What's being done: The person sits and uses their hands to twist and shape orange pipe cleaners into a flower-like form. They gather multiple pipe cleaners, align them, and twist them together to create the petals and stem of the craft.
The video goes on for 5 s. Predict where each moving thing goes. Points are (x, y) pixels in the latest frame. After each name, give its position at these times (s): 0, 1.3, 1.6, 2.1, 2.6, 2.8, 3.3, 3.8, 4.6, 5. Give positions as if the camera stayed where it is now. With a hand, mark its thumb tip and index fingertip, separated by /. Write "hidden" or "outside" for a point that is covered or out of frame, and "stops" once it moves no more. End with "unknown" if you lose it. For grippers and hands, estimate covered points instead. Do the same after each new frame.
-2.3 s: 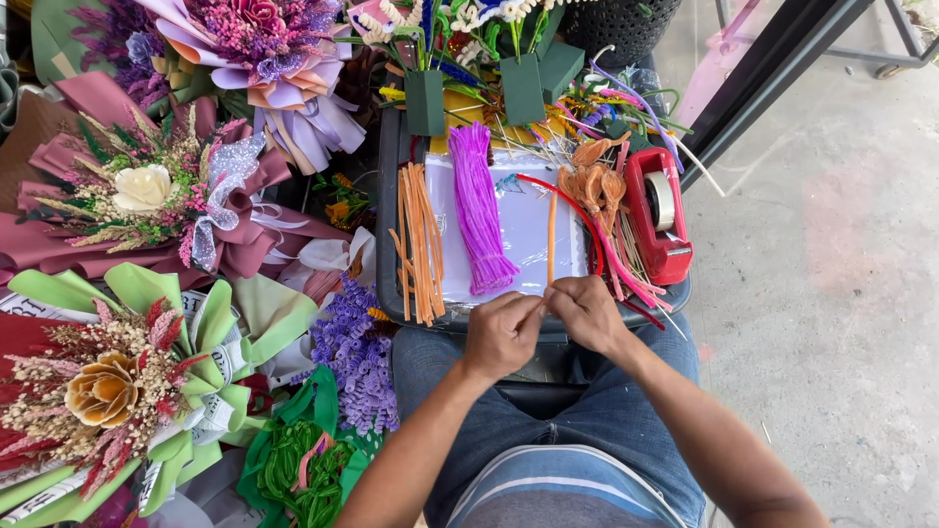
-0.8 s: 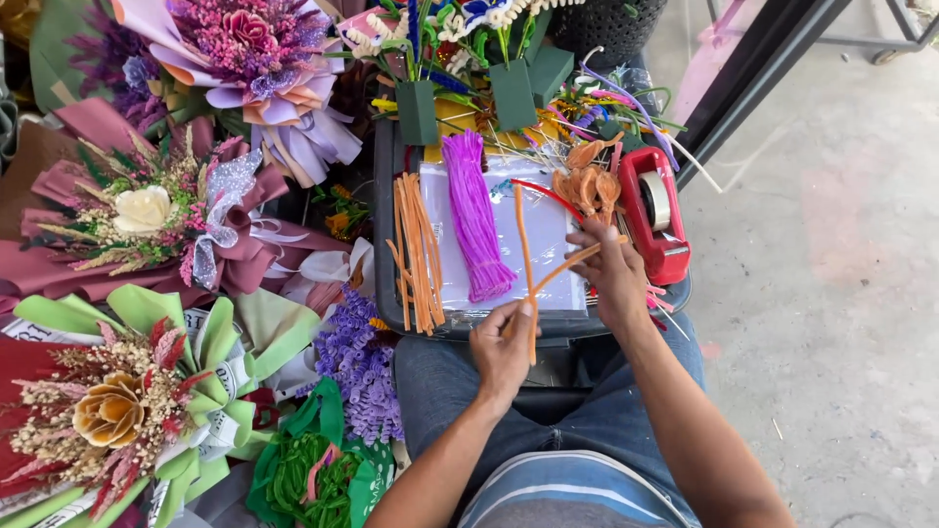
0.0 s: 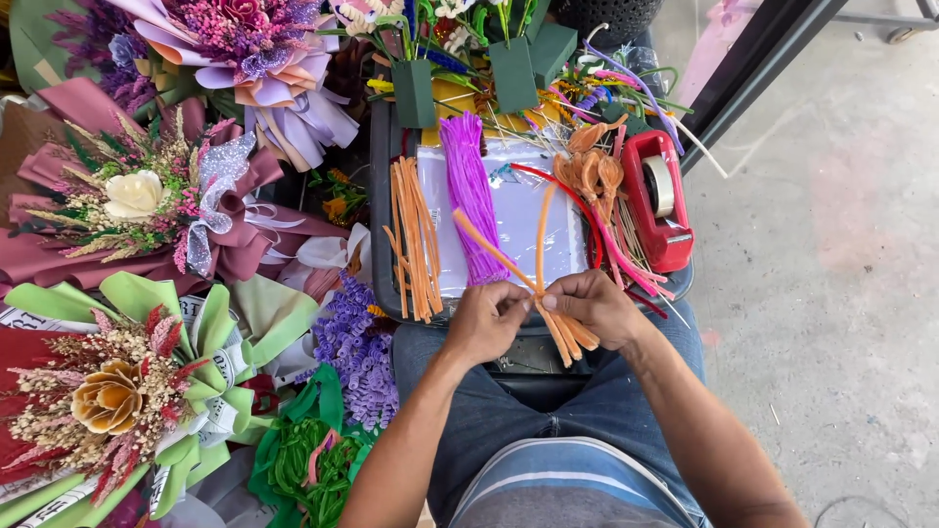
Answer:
left hand: (527, 307)/(532, 305) (535, 303)/(539, 329) (527, 304)/(532, 322) (523, 298)/(532, 310) (524, 298)/(531, 308) (520, 297)/(527, 307) (546, 318)/(536, 316) (536, 308)/(535, 307) (531, 300)/(535, 315) (535, 302)/(540, 308)
right hand: (541, 301)/(541, 309) (541, 274)/(541, 285) (535, 287)/(539, 282) (539, 299)/(540, 287) (537, 295)/(538, 298) (541, 301)/(535, 298) (531, 305)/(538, 298) (547, 308)/(543, 300) (547, 308)/(534, 296) (540, 297)/(541, 304)

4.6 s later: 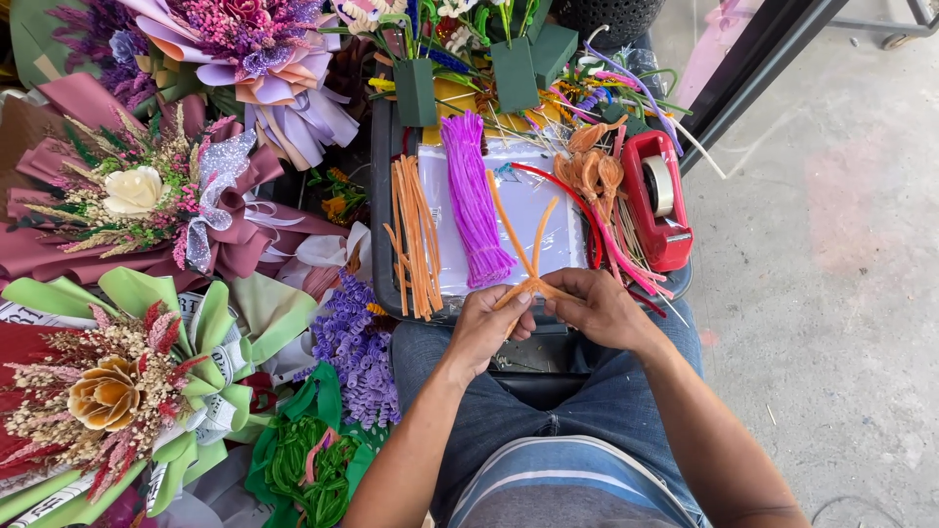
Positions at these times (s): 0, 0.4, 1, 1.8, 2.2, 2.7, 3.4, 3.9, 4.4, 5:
orange pipe cleaner petal with long stems: (534, 283) (546, 289) (546, 287) (549, 288) (556, 290) (551, 290) (551, 289) (546, 284) (546, 285) (540, 274)
left hand: (531, 294)/(535, 309) (535, 296)/(540, 302) (534, 310)/(541, 317) (536, 308)/(541, 315) (545, 320)/(542, 319) (545, 317)/(544, 328) (540, 313)/(542, 334) (535, 306)/(540, 327) (541, 306)/(548, 327) (544, 296)/(549, 317)
right hand: (547, 303)/(534, 290) (540, 291)/(541, 299) (544, 292)/(550, 299) (546, 299)/(553, 297) (553, 306)/(563, 298) (546, 304)/(560, 293) (540, 290)/(553, 295) (546, 299)/(544, 296) (541, 300)/(544, 298) (530, 279)/(536, 287)

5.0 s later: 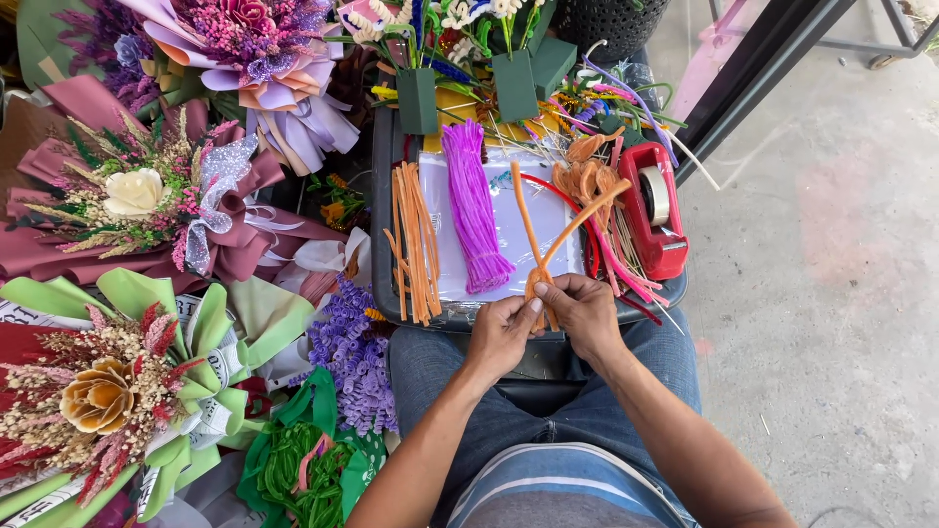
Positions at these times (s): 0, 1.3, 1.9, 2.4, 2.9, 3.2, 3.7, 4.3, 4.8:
orange pipe cleaner petal with long stems: (538, 279) (538, 284) (537, 285) (537, 290) (534, 276) (531, 272) (520, 270) (525, 277) (538, 284)
left hand: (542, 301)/(546, 321) (536, 299)/(533, 329) (536, 308)/(536, 330) (531, 314)/(531, 340) (532, 298)/(540, 318) (533, 294)/(538, 318) (526, 289)/(534, 307) (529, 297)/(534, 312) (537, 307)/(543, 322)
right hand: (528, 284)/(534, 291) (533, 307)/(542, 303) (531, 295)/(539, 299) (546, 308)/(541, 303) (539, 303)/(544, 299) (540, 297)/(543, 293) (530, 301)/(537, 293) (536, 283)/(534, 287) (536, 300)/(534, 291)

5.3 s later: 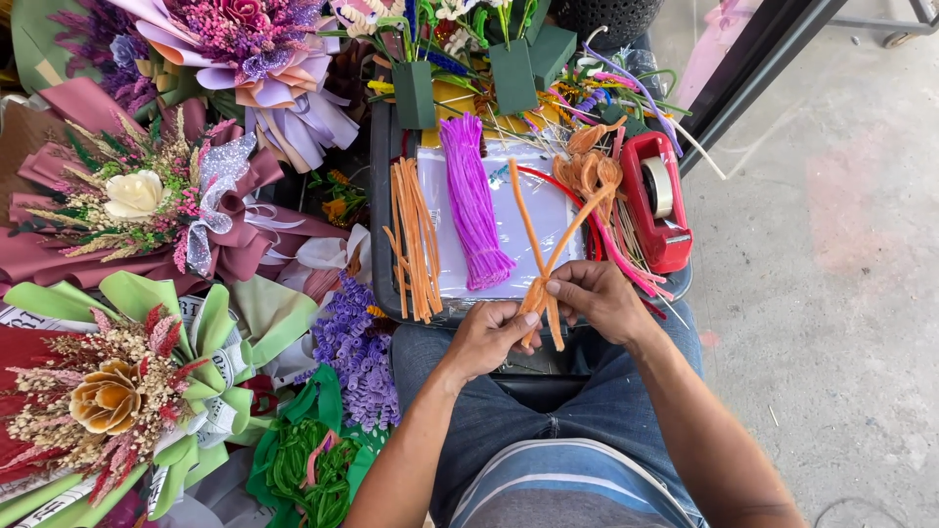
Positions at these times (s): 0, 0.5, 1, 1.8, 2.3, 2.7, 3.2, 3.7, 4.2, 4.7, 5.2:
orange pipe cleaner petal with long stems: (540, 290) (544, 293) (534, 280) (536, 284) (533, 281) (523, 265) stops
left hand: (538, 314)/(541, 332) (538, 316)/(539, 342) (534, 299)/(542, 317) (535, 308)/(536, 332) (533, 302)/(540, 324) (532, 286)/(540, 305) (534, 277)/(544, 294) (535, 273)/(538, 300) (543, 273)/(546, 304) (544, 275)/(532, 311) (542, 271)/(539, 302)
right hand: (545, 286)/(544, 292) (543, 288)/(544, 292) (537, 302)/(540, 295) (554, 263)/(546, 247) (549, 273)/(545, 269) (538, 278)/(537, 269) (530, 290)/(533, 279) (533, 289)/(538, 280) stops

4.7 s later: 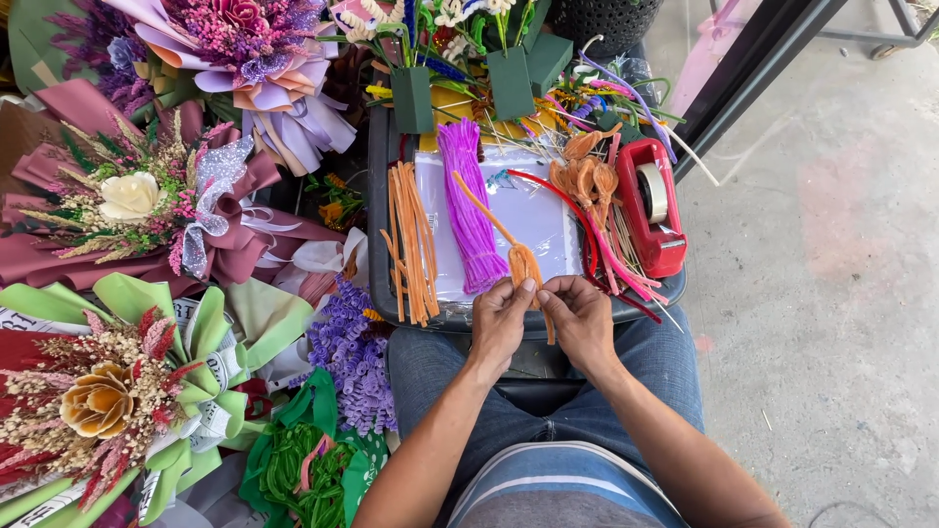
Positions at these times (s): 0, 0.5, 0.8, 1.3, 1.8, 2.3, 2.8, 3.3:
orange pipe cleaner petal with long stems: (522, 264) (521, 264) (519, 264) (522, 261) (536, 271) (530, 287) (531, 289) (524, 297)
left hand: (541, 278)/(529, 314) (539, 275)/(536, 305) (535, 274)/(547, 277) (537, 276)/(547, 275) (547, 283)/(545, 317) (524, 269)/(531, 274) (526, 260)/(524, 293) (520, 262)/(517, 287)
right hand: (537, 291)/(542, 290) (533, 291)/(538, 287) (530, 294)/(532, 287) (534, 297)/(528, 291) (545, 310)/(537, 321) (537, 311)/(533, 328) (534, 316)/(530, 333) (535, 324)/(529, 341)

